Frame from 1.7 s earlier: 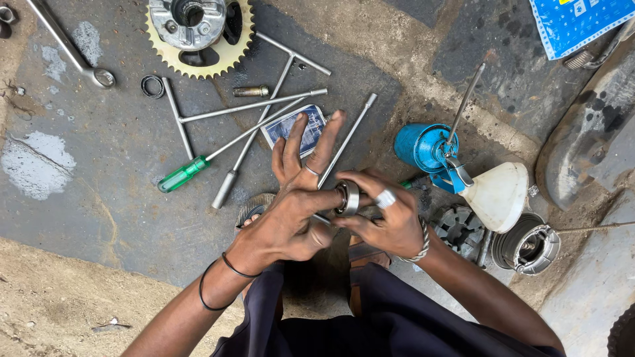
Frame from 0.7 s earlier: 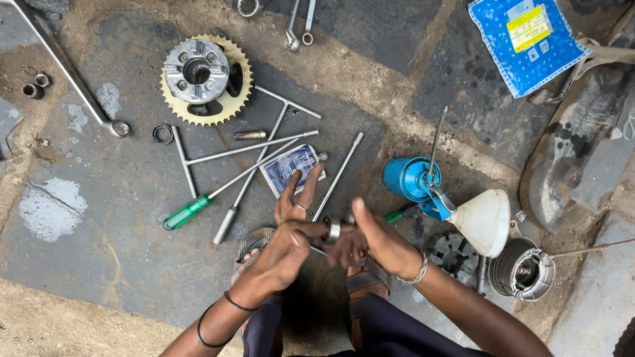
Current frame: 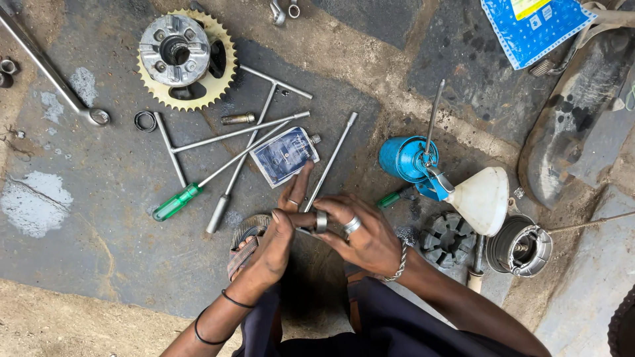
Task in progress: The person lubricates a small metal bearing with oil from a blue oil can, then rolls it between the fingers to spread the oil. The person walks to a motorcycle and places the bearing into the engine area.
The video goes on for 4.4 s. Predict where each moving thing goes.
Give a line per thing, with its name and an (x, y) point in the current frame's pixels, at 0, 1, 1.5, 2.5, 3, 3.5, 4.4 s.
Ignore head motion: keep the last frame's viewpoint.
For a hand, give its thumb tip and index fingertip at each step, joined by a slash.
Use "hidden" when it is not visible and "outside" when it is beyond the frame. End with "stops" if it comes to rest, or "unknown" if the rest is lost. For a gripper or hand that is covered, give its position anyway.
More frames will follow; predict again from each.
small metal ball bearing: (320, 221) (331, 213) (320, 215) (327, 227) (339, 199) (321, 217) (323, 215)
left hand: (274, 214)/(331, 215) (291, 226)/(329, 230) (286, 226)/(330, 218) (330, 264)/(330, 244) (244, 224)/(282, 161) (274, 269)/(291, 162) (263, 284)/(267, 152)
right hand: (322, 241)/(326, 206) (323, 211)/(321, 231) (311, 238)/(320, 196) (339, 228)/(319, 229) (338, 226)/(334, 182) (323, 240)/(310, 200) (341, 249)/(331, 196)

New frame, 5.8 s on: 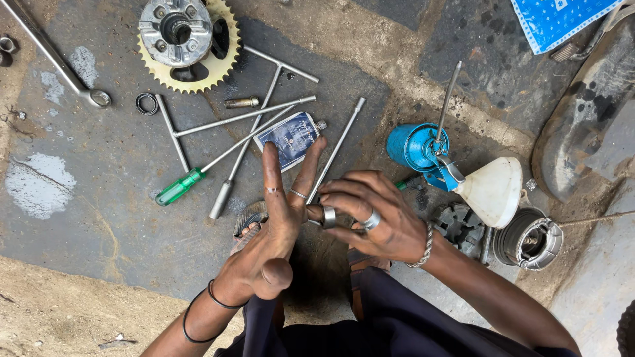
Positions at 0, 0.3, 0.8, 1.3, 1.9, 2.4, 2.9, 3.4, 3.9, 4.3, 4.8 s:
small metal ball bearing: (328, 215) (323, 210) (324, 213) (341, 206) (388, 180) hidden hidden outside (417, 11) (421, 21) (374, 57)
left hand: (264, 271)/(258, 150) (247, 252)/(259, 141) (247, 255)/(255, 141) (211, 237)/(239, 134) (109, 213)/(205, 153) (143, 197)/(213, 171) (149, 182)/(203, 161) (161, 173)/(213, 160) (167, 172)/(217, 160) (173, 168)/(222, 157) (197, 173)/(227, 152)
right hand: (323, 239)/(327, 196) (327, 245)/(331, 180) (313, 237)/(319, 187) (325, 230)/(323, 191) (423, 174)/(372, 164) (394, 15)/outside (404, 10)/outside (419, 2)/outside unknown

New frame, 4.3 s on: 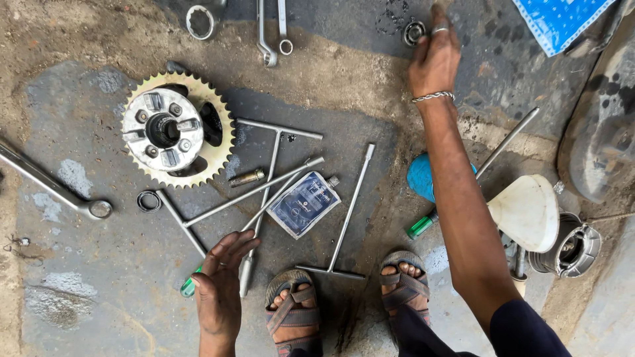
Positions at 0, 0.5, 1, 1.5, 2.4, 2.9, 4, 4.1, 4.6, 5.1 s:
small metal ball bearing: (414, 33) (379, 106) (422, 248) (441, 269) (433, 278) (349, 249) (329, 258) (325, 254) (331, 255) (323, 252)
left hand: (194, 276)/(238, 235) (221, 281)/(242, 231) (280, 334)/(279, 247) (290, 336)/(290, 250) outside/(304, 270) (324, 339)/(303, 245) (314, 278)/(290, 236) (314, 274)/(292, 236) (305, 274)/(286, 213) (280, 263)/(277, 201)
right hand: (425, 45)/(433, 7) (399, 109)/(381, 91) (457, 257)/(413, 217) (471, 275)/(436, 237) (463, 292)/(435, 259) (358, 267)/(343, 227) (339, 278)/(323, 253) (333, 271)/(321, 254) (345, 276)/(328, 249) (337, 274)/(322, 247)

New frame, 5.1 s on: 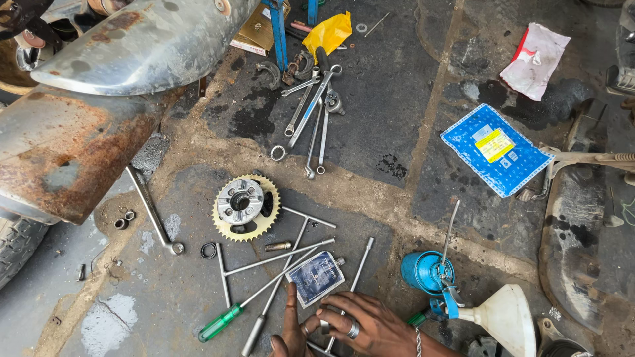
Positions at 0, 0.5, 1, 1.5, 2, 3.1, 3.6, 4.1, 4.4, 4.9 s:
small metal ball bearing: (324, 325) (335, 338) (327, 333) (339, 338) (339, 347) (341, 310) (340, 312) (343, 312) (342, 310) (337, 307)
left hand: (285, 326)/(294, 283) (331, 343)/(311, 296) (310, 330)/(301, 292) (321, 354)/(316, 311) (321, 344)/(310, 308) (287, 337)/(303, 273) (290, 337)/(299, 270) (293, 343)/(343, 316) (294, 348)/(300, 276) (292, 340)/(298, 272)
right hand: (332, 342)/(323, 306) (336, 321)/(327, 338) (329, 353)/(321, 315) (341, 349)/(329, 332) (340, 336)/(331, 347) (346, 330)/(344, 303) (345, 328)/(342, 298) (340, 318)/(329, 302) (334, 338)/(331, 291) (340, 320)/(339, 302)

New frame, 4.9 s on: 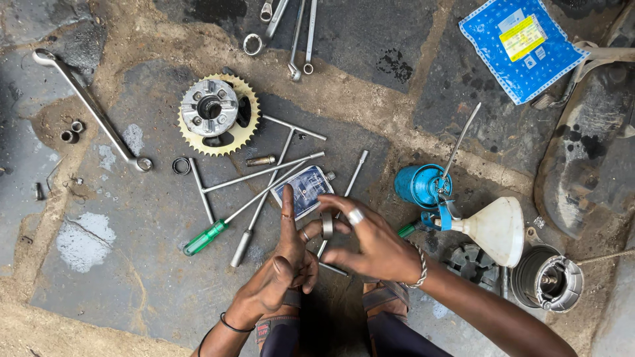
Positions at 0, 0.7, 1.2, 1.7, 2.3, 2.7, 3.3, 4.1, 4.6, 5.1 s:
small metal ball bearing: (327, 225) (330, 226) (331, 226) (330, 227) (332, 236) (330, 229) (333, 230) (336, 230) (366, 212) (344, 228)
left hand: (277, 263)/(283, 189) (280, 270)/(284, 191) (288, 276)/(286, 193) (280, 271)/(280, 191) (276, 267)/(282, 192) (289, 275)/(285, 198) (286, 275)/(286, 199) (288, 266)/(299, 197) (242, 243)/(274, 174) (236, 252)/(272, 172)
right hand: (330, 237)/(328, 218) (327, 238)/(324, 221) (335, 236)/(327, 220) (328, 253)/(322, 213) (329, 252)/(326, 214) (326, 250)/(320, 218) (330, 247)/(326, 219) (331, 252)/(326, 223) (351, 237)/(346, 206) (341, 256)/(344, 209)

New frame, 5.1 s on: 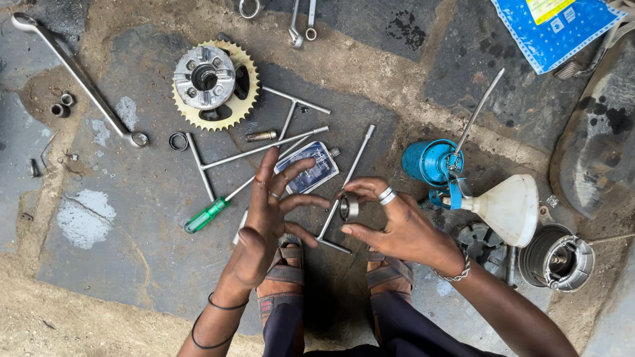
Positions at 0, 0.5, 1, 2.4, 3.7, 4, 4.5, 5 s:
small metal ball bearing: (348, 206) (343, 220) (340, 236) (340, 243) (327, 230) (322, 230) (323, 231) (322, 237)
left hand: (234, 231)/(272, 146) (329, 221)/(293, 140) (336, 239)/(304, 140) (336, 247)/(293, 153) (331, 233)/(274, 140) (330, 233)/(267, 140) (327, 235)/(270, 140) (324, 238)/(271, 142)
right hand: (346, 235)/(349, 186) (347, 245)/(345, 204) (347, 260)/(335, 224) (345, 250)/(345, 221) (338, 259)/(325, 221) (341, 249)/(333, 211) (331, 262)/(325, 212) (330, 266)/(323, 212)

